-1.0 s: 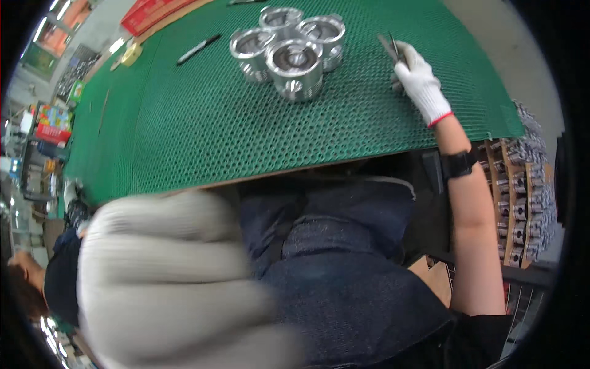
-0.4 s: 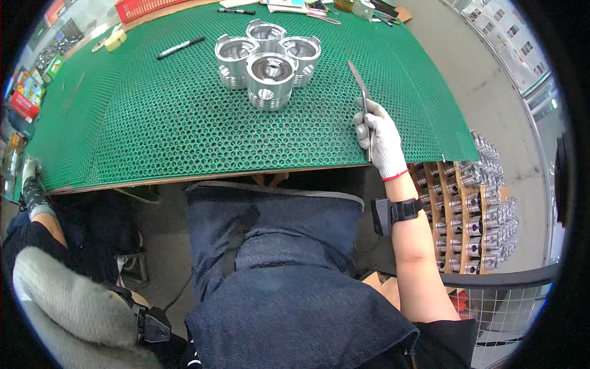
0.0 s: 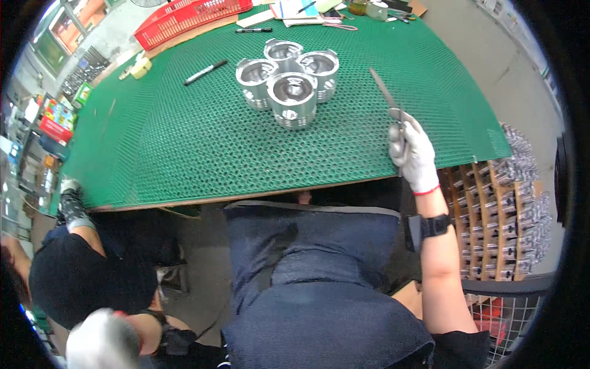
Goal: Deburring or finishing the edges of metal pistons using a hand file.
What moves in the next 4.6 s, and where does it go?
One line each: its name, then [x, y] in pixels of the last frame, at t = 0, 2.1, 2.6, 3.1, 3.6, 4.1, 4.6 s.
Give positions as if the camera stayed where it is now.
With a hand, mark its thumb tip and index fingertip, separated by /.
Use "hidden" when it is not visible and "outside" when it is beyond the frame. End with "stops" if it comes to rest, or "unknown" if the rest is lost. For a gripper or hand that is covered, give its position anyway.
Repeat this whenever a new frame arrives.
aluminium piston: [293, 100] [298, 105] [291, 141] [267, 148] [252, 145] [250, 162] [246, 152]
slim metal deburring scraper: [401, 143] hidden hidden hidden hidden [292, 169] [365, 154]
right hand: [400, 122]/[388, 111] [406, 129]/[398, 117] unknown

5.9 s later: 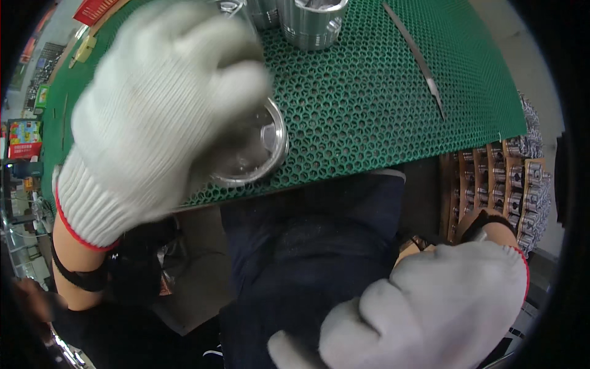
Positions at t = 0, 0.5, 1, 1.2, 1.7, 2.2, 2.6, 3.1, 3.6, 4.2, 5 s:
aluminium piston: [251, 143] [251, 143] [251, 143] [251, 143] [244, 139] [252, 136] [251, 142] [253, 148] [254, 144] [151, 110] [57, 152]
long flat metal file: [419, 58] [419, 58] [406, 45] [393, 83] [305, 185] [267, 162] [250, 99] [245, 104] [402, 36] [411, 48] [411, 48]
left hand: [231, 129]/[244, 86] [180, 131]/[211, 90] [74, 191]/[68, 131] [249, 185]/[230, 151] [257, 180]/[243, 149] [272, 182]/[255, 159] [274, 191]/[253, 152] [261, 211]/[237, 174] [273, 264]/[219, 167] [162, 136]/[144, 118] [140, 184]/[106, 143]
right hand: [363, 362]/[347, 336] [340, 172]/[300, 140] [417, 65]/[417, 51] [411, 131]/[413, 97] [388, 224]/[352, 196] [334, 217]/[305, 180] [363, 106]/[290, 96] [343, 97]/[296, 95] [435, 77]/[427, 41] [385, 107]/[371, 82] [398, 103]/[383, 77]

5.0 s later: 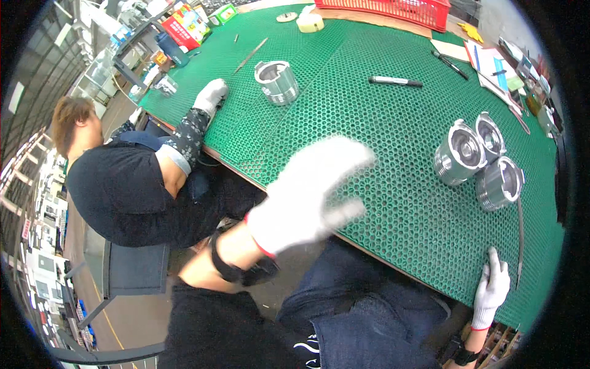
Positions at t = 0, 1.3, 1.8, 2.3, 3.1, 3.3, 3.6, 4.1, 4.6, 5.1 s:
aluminium piston: [459, 153] [471, 156] [415, 218] [410, 213] [415, 253] [436, 235] [438, 227] [423, 237] [429, 238] [429, 238]
slim metal deburring scraper: hidden hidden [486, 271] [461, 252] [447, 284] [448, 287] [460, 249] [484, 270] [492, 277] [492, 275]
left hand: [350, 199]/[357, 146] [464, 170]/[468, 157] [380, 231]/[393, 222] [389, 243]/[393, 219] [404, 282]/[404, 263] [416, 289]/[422, 265] [417, 260]/[429, 242] [393, 249]/[411, 239] [437, 207]/[473, 195] [369, 297]/[407, 246]
right hand: [489, 268]/[495, 246] [486, 274]/[497, 252] [484, 278]/[489, 258] [465, 266]/[467, 241] [450, 292]/[442, 276] [455, 296]/[447, 280] [469, 267]/[470, 249] [487, 270]/[478, 256] [496, 274]/[488, 257] [498, 270]/[488, 253]

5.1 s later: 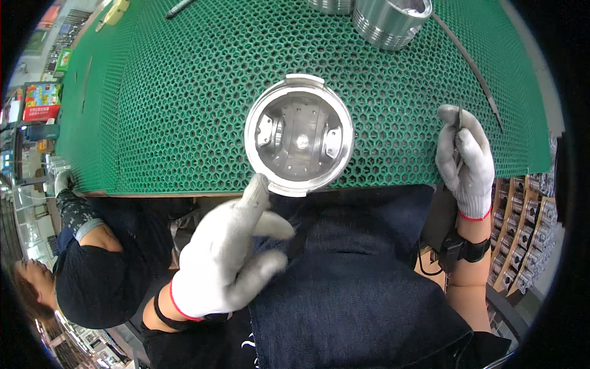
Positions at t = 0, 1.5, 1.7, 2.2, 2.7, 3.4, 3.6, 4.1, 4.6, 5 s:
aluminium piston: [299, 136] [302, 134] [300, 140] [302, 133] [99, 75] [99, 75] hidden hidden hidden hidden
aluminium piston: [391, 20] [391, 20] [391, 20] [391, 20] [391, 20] [338, 130] [332, 137] [304, 137] [329, 112] [331, 136]
long flat metal file: [473, 67] [276, 153] [465, 78] [479, 85] stops
slim metal deburring scraper: [458, 134] hidden hidden hidden hidden hidden hidden [404, 173] [420, 156] [431, 143]
left hand: [270, 259]/[264, 178] [304, 197]/[300, 156] [279, 204]/[252, 123] [286, 159]/[298, 140] [191, 39]/outside [309, 95]/[311, 85] [303, 115]/[306, 104] [333, 204]/[314, 187] [335, 163]/[327, 145] [285, 179]/[309, 156]
right hand: [463, 126]/[436, 107] [363, 225]/[337, 162] [465, 132]/[468, 84] [449, 117]/[446, 87] [437, 130]/[437, 100] [397, 133]/[377, 106] [386, 139]/[368, 112] [414, 184]/[392, 161] [397, 154]/[380, 130] [435, 147]/[411, 130]

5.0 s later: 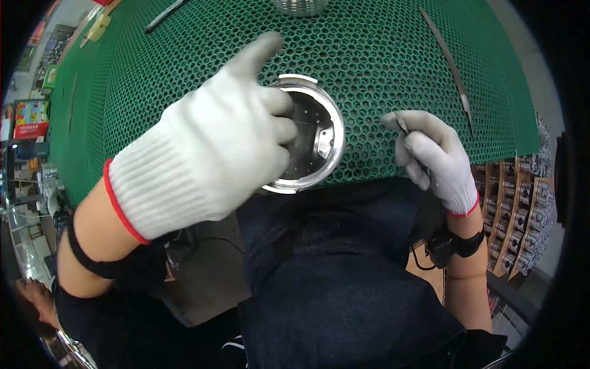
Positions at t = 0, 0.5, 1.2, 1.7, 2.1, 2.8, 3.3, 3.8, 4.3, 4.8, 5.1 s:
aluminium piston: [297, 134] [299, 139] [299, 139] [170, 83] [97, 89] [97, 89] [97, 89] hidden hidden hidden hidden
aluminium piston: [301, 6] [301, 6] [301, 6] [301, 6] [301, 6] [247, 118] [246, 149] [238, 145] [258, 139] [277, 151] [277, 151]
long flat metal file: [453, 69] [453, 69] [419, 90] [440, 102] [439, 70] stops
slim metal deburring scraper: [406, 131] [421, 139] hidden hidden [370, 127] [315, 102] [355, 119] [391, 138] [333, 169] [414, 121] [413, 113]
left hand: [256, 181]/[277, 156] [294, 86]/[348, 34] [244, 261]/[229, 198] [166, 111]/[147, 97] [204, 20]/outside [230, 107]/[226, 90] [278, 209]/[274, 190] [253, 206]/[233, 175] [296, 204]/[284, 171] [268, 81]/[319, 49] [216, 95]/[258, 33]
right hand: [410, 135]/[385, 121] [422, 139]/[398, 121] [430, 133]/[436, 100] [454, 150]/[461, 111] [406, 147]/[387, 121] [358, 122]/[326, 98] [341, 163]/[318, 151] [396, 115]/[357, 99] [352, 172]/[325, 154] [414, 124]/[390, 108] [415, 117]/[388, 99]

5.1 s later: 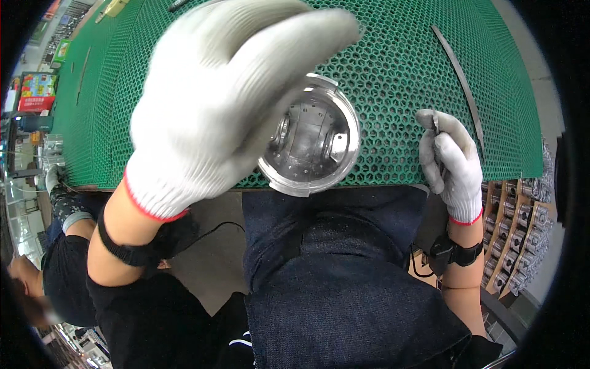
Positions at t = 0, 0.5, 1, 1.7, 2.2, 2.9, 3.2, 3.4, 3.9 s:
aluminium piston: [308, 136] [308, 136] [306, 139] [314, 140] [242, 129] [153, 139] hidden hidden hidden
slim metal deburring scraper: [436, 131] [441, 140] [442, 140] [396, 46] stops
left hand: [277, 77]/[340, 31] [227, 193]/[263, 137] [277, 215]/[297, 171] [214, 239]/[224, 187] [254, 156]/[236, 142] [339, 249]/[362, 195] [429, 277]/[443, 243] [462, 287]/[476, 243] [446, 277]/[456, 260]
right hand: [440, 134]/[418, 114] [440, 140]/[420, 119] [446, 142]/[424, 118] [501, 152]/[509, 97] [527, 285]/[535, 244] [463, 310]/[464, 302] outside [347, 334]/[343, 332] [371, 266]/[372, 262]

